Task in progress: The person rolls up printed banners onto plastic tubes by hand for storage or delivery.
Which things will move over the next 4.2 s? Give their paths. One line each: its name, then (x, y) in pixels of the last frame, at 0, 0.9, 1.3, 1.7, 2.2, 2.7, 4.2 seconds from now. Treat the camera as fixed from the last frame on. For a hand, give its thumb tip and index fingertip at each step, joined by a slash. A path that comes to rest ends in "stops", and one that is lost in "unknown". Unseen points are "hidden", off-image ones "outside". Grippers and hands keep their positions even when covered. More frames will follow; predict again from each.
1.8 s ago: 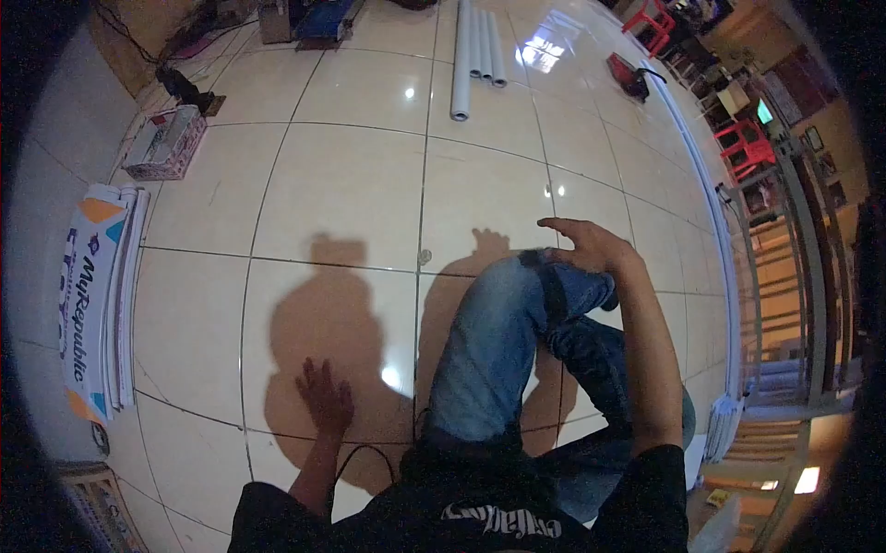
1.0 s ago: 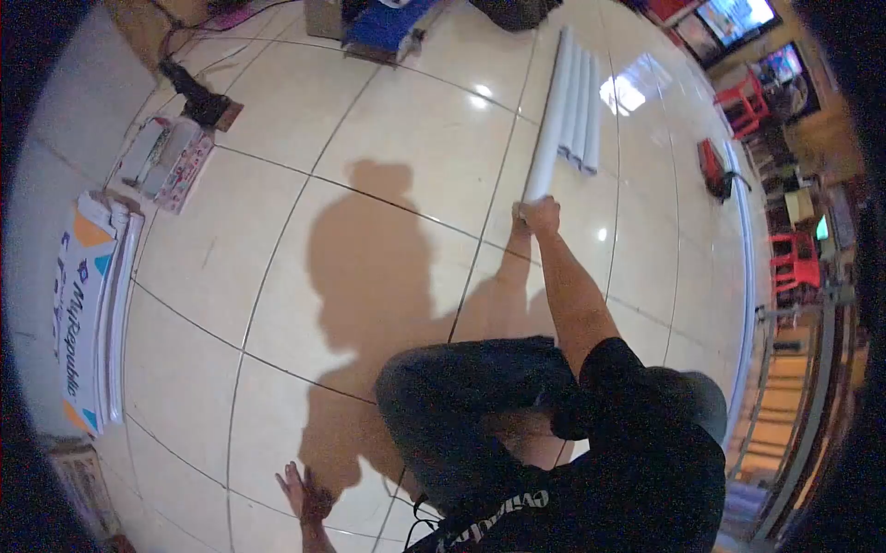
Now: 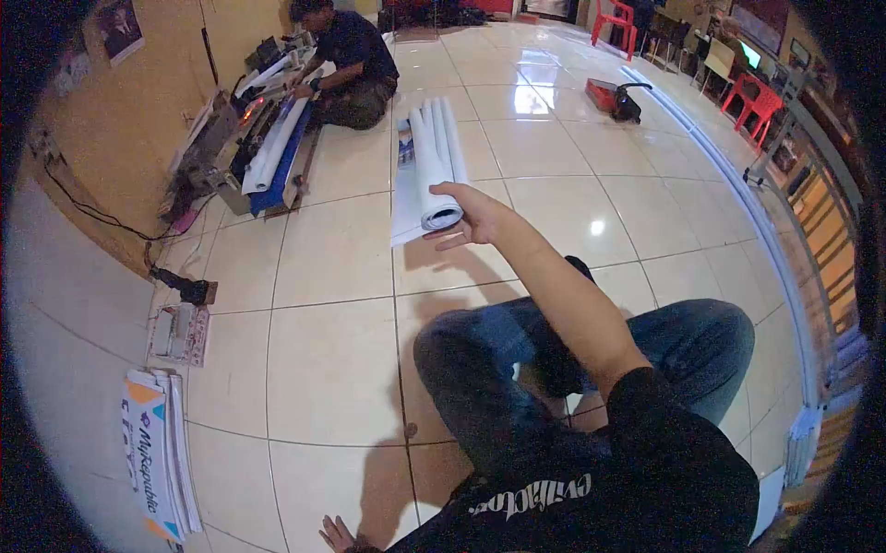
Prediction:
rolled white banner with blue print: (428, 169) (567, 229) (538, 219) (454, 230) (400, 234) (408, 236) (337, 238)
left hand: (359, 530)/(332, 517) (341, 507)/(320, 500) (431, 320)/(418, 307) (436, 294)/(419, 279) (415, 285)/(408, 284) (448, 303)/(433, 298) (464, 403)/(440, 396)
right hand: (431, 190)/(426, 209) (695, 291)/(691, 289) (593, 259)/(586, 232) (479, 243)/(472, 215) (401, 235)/(413, 205) (611, 330)/(609, 321) (548, 124)/(543, 118)

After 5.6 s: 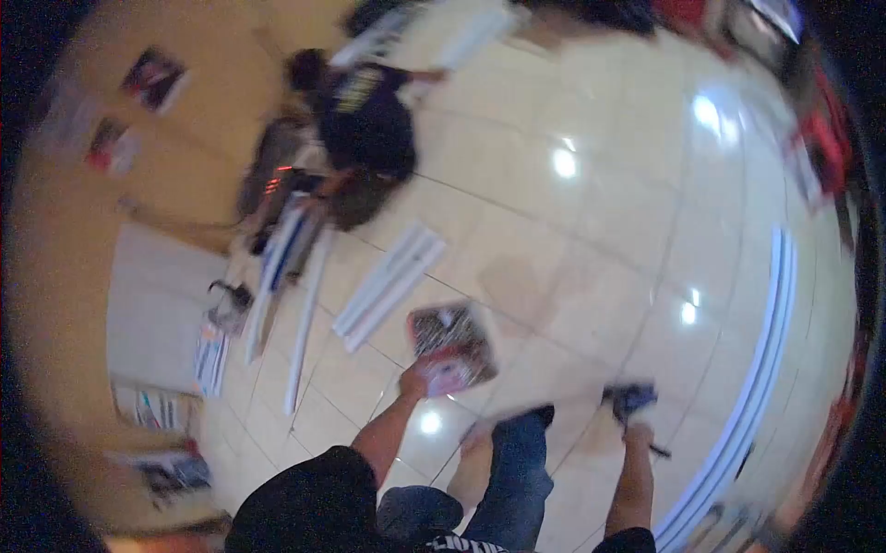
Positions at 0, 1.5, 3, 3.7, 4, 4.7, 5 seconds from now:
red tray of metal eyelets: (451, 347) outside (226, 405) stops
black hand eyelet press: (631, 404) (222, 442) (218, 385) stops
left hand: (426, 369)/(426, 357) outside (223, 416)/(224, 416) (219, 456)/(222, 456) (211, 462)/(214, 465) (311, 429)/(316, 430) (356, 414)/(354, 412)
right hand: (625, 434)/(632, 432) (199, 448)/(205, 450) (203, 391)/(205, 387) (241, 468)/(248, 468) (270, 490)/(277, 488) (334, 490)/(346, 489) (393, 375)/(391, 365)

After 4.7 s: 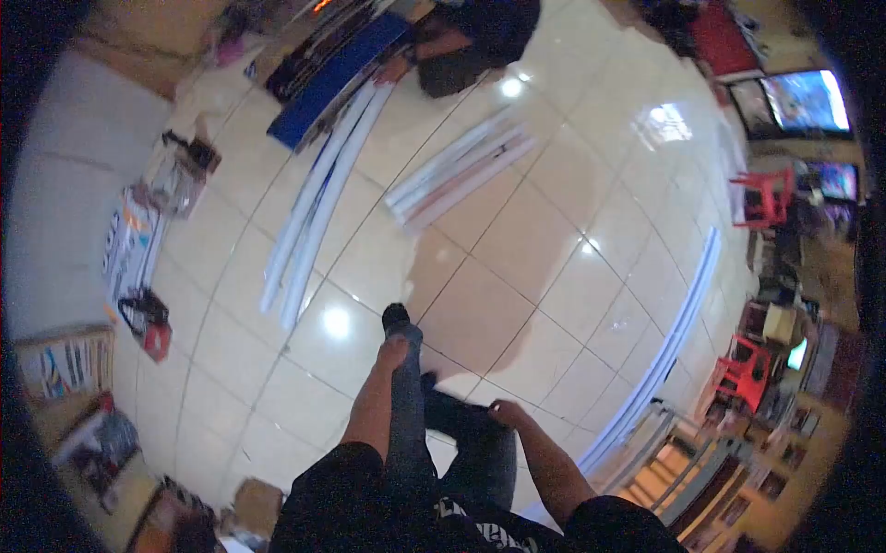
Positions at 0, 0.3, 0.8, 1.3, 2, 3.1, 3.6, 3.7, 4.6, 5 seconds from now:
pink Padel O'Clock Club banner: (471, 182) (471, 182) (462, 226) (477, 260) (558, 341) (613, 331) (574, 322) (563, 311) (556, 326) (559, 309)
left hand: (407, 344)/(402, 345) (410, 315)/(404, 312) (410, 302)/(395, 301) (412, 305)/(397, 303) (504, 365)/(518, 350) (583, 315)/(585, 306) (509, 375)/(510, 373) (503, 373)/(501, 371) (485, 399)/(481, 397) (481, 383)/(474, 385)
right hand: (489, 409)/(490, 403) (501, 266)/(492, 255) (471, 225)/(461, 214) (479, 274)/(483, 253) (566, 349)/(570, 333) (637, 365)/(634, 354) (519, 413)/(510, 410) (515, 423)/(507, 414) (544, 362)/(539, 358) (540, 357)/(535, 354)

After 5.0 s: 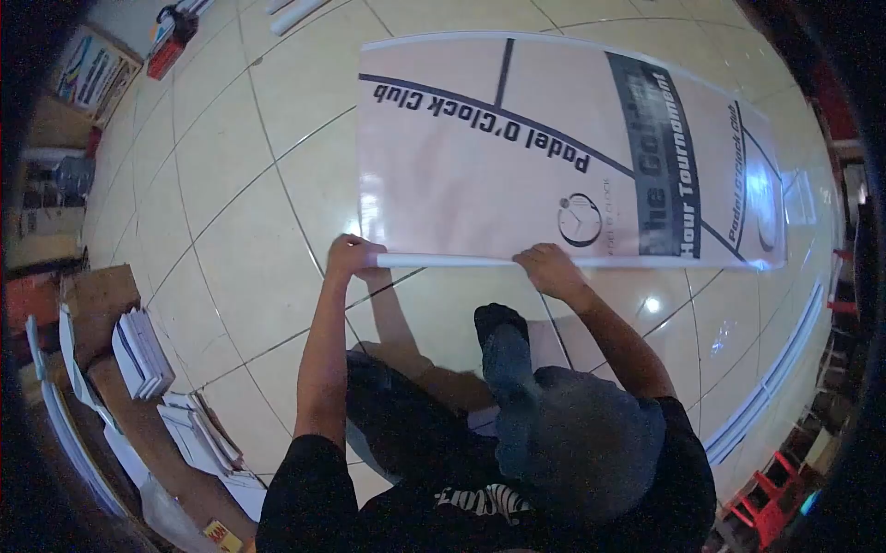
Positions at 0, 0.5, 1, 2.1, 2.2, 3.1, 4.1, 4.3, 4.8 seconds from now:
pink Padel O'Clock Club banner: (602, 159) (590, 169) (525, 150) (534, 141) (530, 147) (563, 186) (569, 189) (590, 222) (578, 211)
left hand: (378, 243)/(366, 243) (339, 234)/(336, 219) (427, 256)/(427, 242) (440, 232)/(439, 203) (445, 237)/(444, 208) (457, 235)/(455, 213) (445, 206)/(452, 179) (451, 241)/(457, 214) (451, 233)/(451, 199)
right hand: (526, 268)/(517, 255) (615, 252)/(609, 235) (642, 243)/(635, 232) (656, 199)/(641, 171) (651, 199)/(640, 177) (665, 230)/(650, 207) (670, 214)/(664, 190) (691, 242)/(688, 216) (683, 222)/(674, 195)

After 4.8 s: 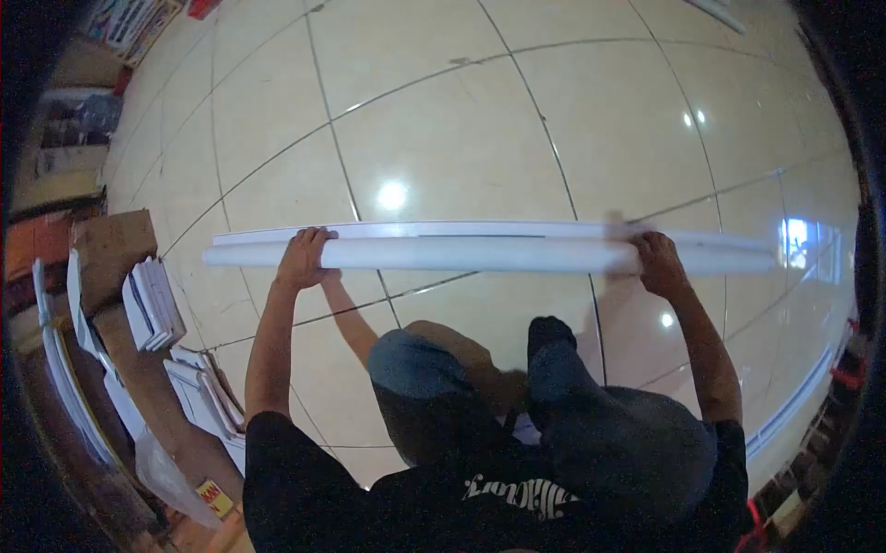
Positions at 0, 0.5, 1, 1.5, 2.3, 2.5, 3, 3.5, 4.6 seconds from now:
pink Padel O'Clock Club banner: (478, 252) (657, 155) (754, 128) (767, 115) (787, 84) (787, 67) hidden hidden hidden
dark Young Forever photo banner: outside outside outside outside outside outside outside outside (611, 38)
left hand: (332, 268)/(332, 233) (650, 171)/(635, 131) (620, 83)/(620, 64) (686, 41)/(673, 17) (679, 40)/(667, 22) (678, 44)/(667, 25) (679, 41)/(668, 21) (684, 10)/outside (596, 70)/(578, 47)
right hand: (645, 269)/(638, 233) (631, 190)/(670, 180) (713, 148)/(732, 139) (708, 148)/(720, 139) (762, 145)/(774, 153) (776, 122)/(784, 128) (743, 28)/(747, 25) (703, 105)/(715, 102) (635, 269)/(636, 248)

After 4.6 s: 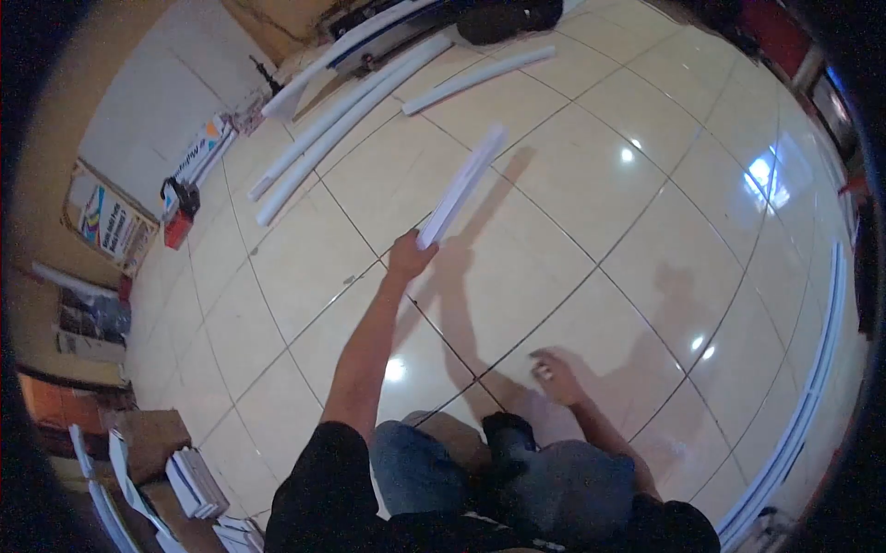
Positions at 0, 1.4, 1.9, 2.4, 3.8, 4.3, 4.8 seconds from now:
dark Young Forever photo banner: (454, 196) (703, 229) (620, 225) (603, 241) (626, 209) (617, 217) (557, 244)
left hand: (435, 247)/(419, 234) (613, 107)/(640, 124) (500, 338)/(509, 339) (512, 385)/(507, 370) (527, 322)/(504, 297) (437, 362)/(425, 347) (465, 373)/(463, 360)
right hand: (534, 375)/(531, 358) (782, 362)/(778, 345) (477, 411)/(467, 409) (518, 397)/(512, 350) (578, 310)/(570, 304) (660, 279)/(647, 266) (644, 287)/(635, 281)

